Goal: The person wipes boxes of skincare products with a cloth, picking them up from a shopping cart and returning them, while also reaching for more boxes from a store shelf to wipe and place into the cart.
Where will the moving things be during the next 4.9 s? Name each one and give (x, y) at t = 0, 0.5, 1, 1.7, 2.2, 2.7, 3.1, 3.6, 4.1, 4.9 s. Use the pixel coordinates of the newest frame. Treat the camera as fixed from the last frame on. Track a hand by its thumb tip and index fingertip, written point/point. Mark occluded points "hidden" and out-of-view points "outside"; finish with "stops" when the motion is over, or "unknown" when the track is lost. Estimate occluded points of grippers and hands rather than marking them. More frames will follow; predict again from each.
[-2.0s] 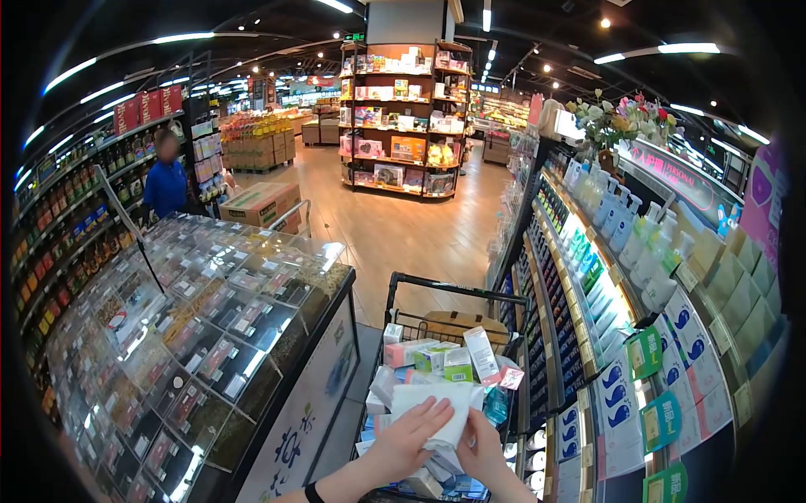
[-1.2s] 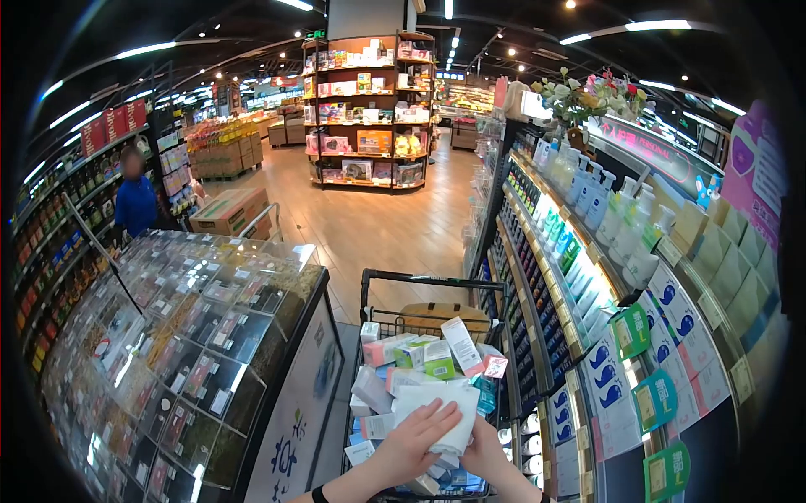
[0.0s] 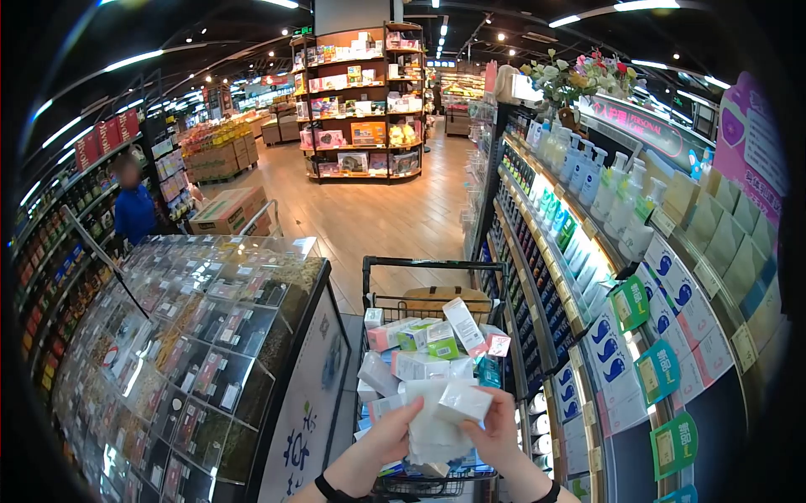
white cloth: (435, 421) (421, 406) (443, 392) (425, 415) (444, 383) (448, 383) (414, 412) (391, 416) (354, 388) (363, 413)
cream skincare box: (463, 406) (471, 407) (462, 407) (451, 407) (465, 392) (483, 374) (438, 400) (415, 400) (373, 418) (492, 398)
left hand: (418, 398)/(436, 400) (397, 392)/(422, 393) (433, 417)/(442, 386) (410, 392)/(432, 396) (440, 413)/(441, 385) (447, 423)/(461, 389) (414, 396)/(428, 398) (378, 398)/(402, 399) (338, 394)/(361, 387) (335, 401)/(351, 399)
right hand: (462, 425)/(482, 390) (463, 426)/(480, 394) (453, 422)/(462, 393) (443, 425)/(461, 393) (453, 407)/(460, 388) (477, 385)/(474, 371) (439, 423)/(453, 380) (428, 406)/(428, 380) (380, 435)/(389, 386) (491, 416)/(504, 387)

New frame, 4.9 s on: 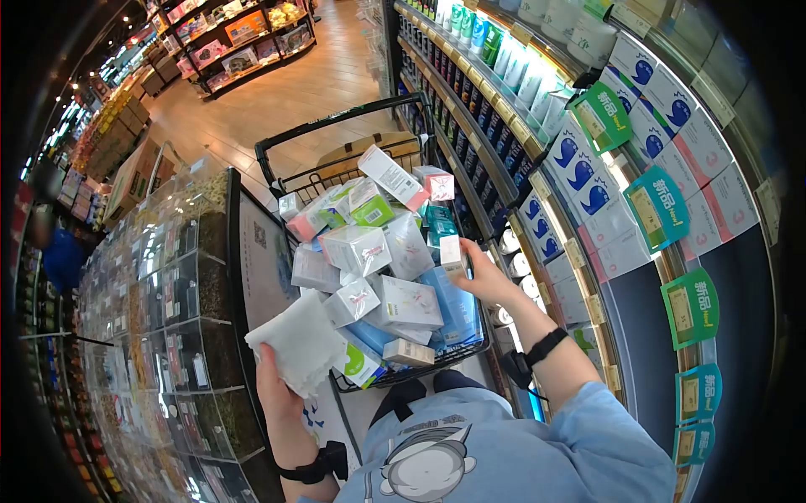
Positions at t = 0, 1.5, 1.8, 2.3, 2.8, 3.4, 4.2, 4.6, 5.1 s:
white cloth: (300, 341) (350, 300) (323, 312) (351, 312) (434, 285) (758, 279) (769, 156) (585, 200) (352, 268)
cream skincare box: (452, 258) (463, 244) (464, 244) (470, 272) (483, 286) (483, 286) (483, 286) (483, 286) hidden
left hand: (260, 345)/(281, 329) (304, 292)/(331, 279) (279, 305)/(309, 292) (309, 301)/(339, 291) (403, 261)/(419, 253) (765, 242)/(766, 233) (777, 194)/(755, 125) (550, 291)/(609, 187) (381, 335)/(381, 263)
right hand: (458, 282)/(462, 241) (463, 258)/(473, 231) (455, 258)/(476, 238) (450, 260)/(479, 247) (508, 270)/(520, 248) unknown

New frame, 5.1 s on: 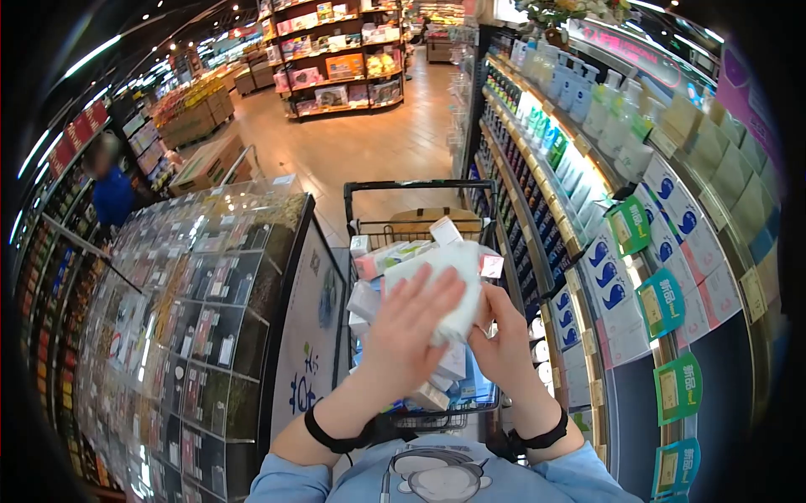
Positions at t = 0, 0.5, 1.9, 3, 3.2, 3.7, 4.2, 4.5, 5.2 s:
white cloth: (441, 287) (419, 272) (411, 299) (374, 323) (391, 358) (393, 313) (389, 322) (399, 304) (360, 300)
cream skincare box: hidden hidden (441, 286) (401, 312) (426, 289) (419, 329) (428, 307) (432, 308) (402, 307)
left hand: (441, 338)/(463, 285) (435, 331)/(435, 279) (441, 342)/(409, 292) (386, 354)/(380, 323) (381, 353)/(387, 342) (395, 343)/(398, 310) (386, 338)/(390, 318) (391, 334)/(385, 303) (364, 327)/(357, 299)
right hand: (461, 325)/(474, 288) (451, 304)/(443, 285) (460, 285)/(448, 271) (401, 312)/(403, 283) (424, 297)/(434, 268) (403, 355)/(414, 302) (415, 334)/(434, 288) (413, 319)/(422, 295) (407, 301)/(419, 272)

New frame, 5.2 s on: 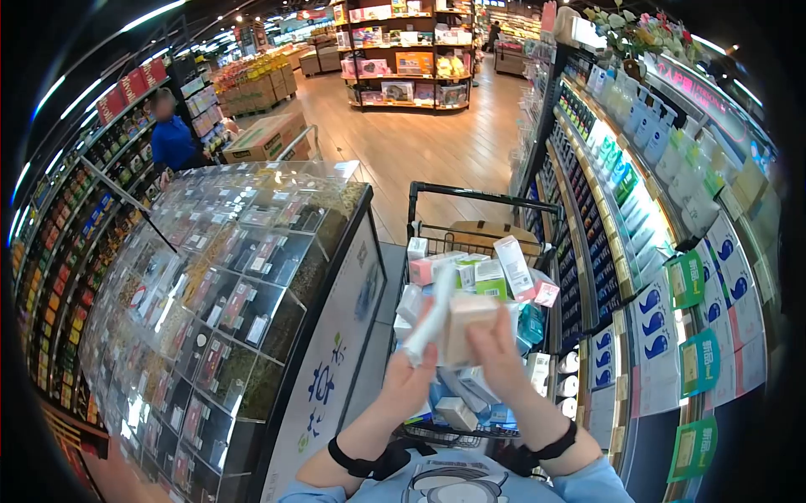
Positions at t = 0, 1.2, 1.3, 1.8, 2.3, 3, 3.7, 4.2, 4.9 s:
white cloth: (431, 314) (378, 328) (377, 324) (390, 298) (503, 349) (632, 386) (690, 376) (574, 374) (512, 364)
cream skincare box: (472, 328) (437, 269) (435, 275) stops
cream skincare box: hidden hidden hidden hidden hidden hidden (706, 428) (637, 412) (528, 375)
left hand: (432, 344)/(427, 312) (349, 315)/(375, 312) (348, 311)/(373, 309) (368, 288)/(390, 287) (484, 319)/(502, 322) (627, 371)/(634, 354) (673, 422)/(684, 377) (548, 423)/(604, 388) (488, 392)/(522, 365)
right hand: (481, 324)/(495, 295) (445, 277)/(442, 259) (444, 279)/(440, 262) (447, 290)/(447, 257) (643, 386)/(661, 364) unknown

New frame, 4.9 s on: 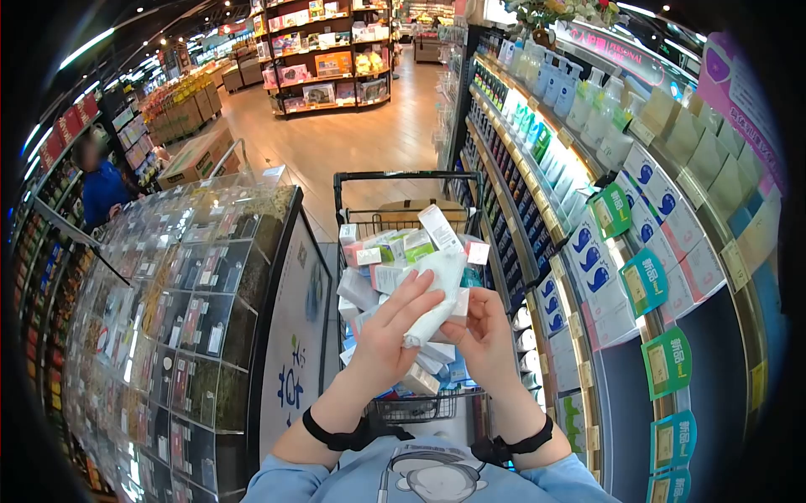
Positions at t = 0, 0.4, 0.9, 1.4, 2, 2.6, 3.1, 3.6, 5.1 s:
white cloth: (431, 294) (443, 308) (441, 276) (453, 315) (382, 312) (383, 321) (367, 360) (403, 323) (377, 333)
cream skincare box: (456, 309) (492, 289) (483, 287) (475, 286) (427, 303) (428, 294) (395, 328) (430, 330) (464, 300)
left hand: (417, 328)/(438, 292) (427, 337)/(446, 305) (451, 317)/(459, 272) (440, 359)/(466, 318) (396, 332)/(394, 313) (379, 361)/(382, 323) (342, 341)/(371, 339) (397, 337)/(402, 324) (350, 324)/(369, 320)
right hand: (444, 327)/(462, 295) (509, 285)/(502, 264) (492, 281)/(464, 271) (499, 279)/(472, 266) (432, 303)/(436, 291) (419, 289)/(418, 272) (378, 350)/(394, 299) (426, 350)/(440, 310) (472, 308)/(477, 277)

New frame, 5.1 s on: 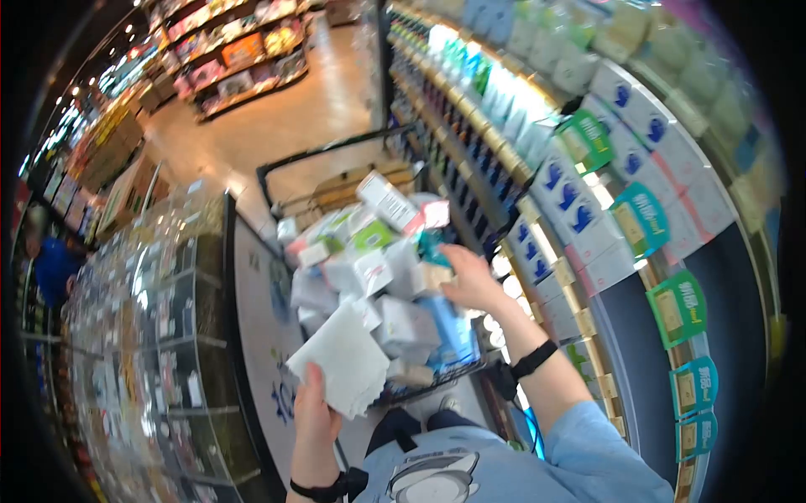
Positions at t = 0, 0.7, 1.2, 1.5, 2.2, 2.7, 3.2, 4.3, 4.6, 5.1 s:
white cloth: (343, 360) (684, 237) (707, 241) (681, 225) (530, 259) (429, 306) (385, 310) (483, 321) (431, 348) (405, 337)
cream skincare box: hidden hidden hidden hidden (682, 259) (482, 308) (463, 321) (509, 270) (505, 273) (442, 293)
left hand: (308, 363)/(329, 344) (685, 226)/(675, 200) (709, 229)/(704, 212) (679, 211)/(673, 191) (531, 331)/(582, 248) (436, 368)/(457, 307) (406, 346)/(390, 296) (480, 376)/(509, 322) (430, 356)/(438, 331) (422, 379)/(407, 328)

